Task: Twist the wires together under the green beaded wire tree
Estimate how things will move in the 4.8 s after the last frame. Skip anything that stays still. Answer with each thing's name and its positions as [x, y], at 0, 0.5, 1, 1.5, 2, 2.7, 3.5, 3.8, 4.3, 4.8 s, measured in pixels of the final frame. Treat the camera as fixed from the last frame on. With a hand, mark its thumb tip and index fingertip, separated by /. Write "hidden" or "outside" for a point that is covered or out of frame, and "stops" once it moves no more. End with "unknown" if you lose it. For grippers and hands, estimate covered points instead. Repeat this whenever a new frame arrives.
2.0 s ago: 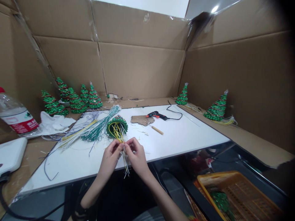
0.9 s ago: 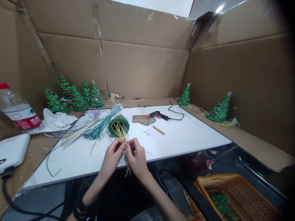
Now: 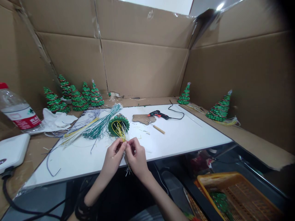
left hand: [127, 143]/[126, 148] [127, 143]/[126, 149] [126, 142]/[124, 148] [124, 141]/[127, 141] [123, 141]/[125, 142] [122, 141]/[124, 144] [124, 141]/[125, 147] [123, 139]/[126, 144] [124, 141]/[127, 147] [125, 140]/[125, 151]
right hand: [127, 144]/[127, 148] [127, 145]/[127, 149] [127, 144]/[127, 147] [126, 143]/[128, 147] [128, 142]/[127, 149] [124, 144]/[120, 144] [125, 141]/[124, 149] [126, 141]/[125, 150] [128, 139]/[126, 146] [127, 139]/[123, 144]

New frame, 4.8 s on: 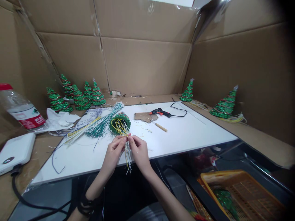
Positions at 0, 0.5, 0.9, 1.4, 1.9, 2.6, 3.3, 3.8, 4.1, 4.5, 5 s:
left hand: [127, 138]/[127, 149] [127, 140]/[132, 135] [127, 139]/[129, 134] [128, 140]/[126, 141] [129, 141]/[127, 142] [124, 138]/[122, 139] [122, 137]/[119, 137] [122, 136]/[121, 139] [124, 137]/[123, 137] [123, 137]/[122, 139] [120, 137]/[120, 140]
right hand: [129, 137]/[125, 143] [128, 137]/[127, 145] [128, 138]/[126, 144] [128, 135]/[128, 144] [128, 136]/[130, 144] [126, 139]/[125, 146] [126, 141]/[125, 148] stops

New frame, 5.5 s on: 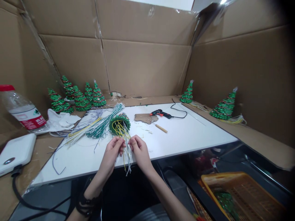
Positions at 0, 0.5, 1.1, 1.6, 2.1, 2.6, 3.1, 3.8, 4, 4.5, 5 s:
left hand: [124, 138]/[124, 142] [131, 142]/[129, 145] [123, 138]/[124, 142] [124, 138]/[122, 141] [124, 140]/[124, 142] [123, 139]/[121, 143] [122, 136]/[120, 142] [124, 138]/[123, 140] stops
right hand: [132, 137]/[130, 145] [132, 137]/[131, 145] [130, 136]/[127, 143] [128, 139]/[126, 146] [126, 142]/[126, 151] [126, 142]/[126, 151] [126, 141]/[127, 149] [126, 141]/[126, 150] [126, 140]/[126, 150] [132, 135]/[130, 142] [128, 138]/[127, 146]

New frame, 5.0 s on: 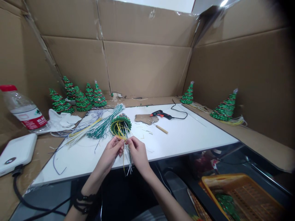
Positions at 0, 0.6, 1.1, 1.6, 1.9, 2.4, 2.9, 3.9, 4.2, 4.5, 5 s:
left hand: [126, 140]/[123, 142] [125, 140]/[122, 142] [125, 140]/[122, 144] [124, 139]/[122, 141] [128, 140]/[124, 144] [130, 143]/[126, 148] [131, 144]/[128, 150] [123, 138]/[122, 141] [123, 138]/[123, 139] [119, 137]/[118, 137] [121, 138]/[122, 141]

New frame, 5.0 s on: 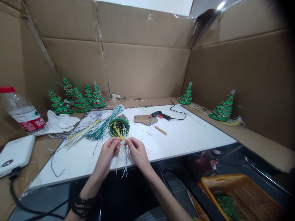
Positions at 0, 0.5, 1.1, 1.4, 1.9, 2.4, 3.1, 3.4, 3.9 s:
right hand: [128, 140]/[125, 146] [129, 138]/[125, 144] [125, 138]/[122, 146] [125, 138]/[123, 146] [125, 140]/[121, 146] [120, 142]/[117, 148] [121, 142]/[122, 152] stops

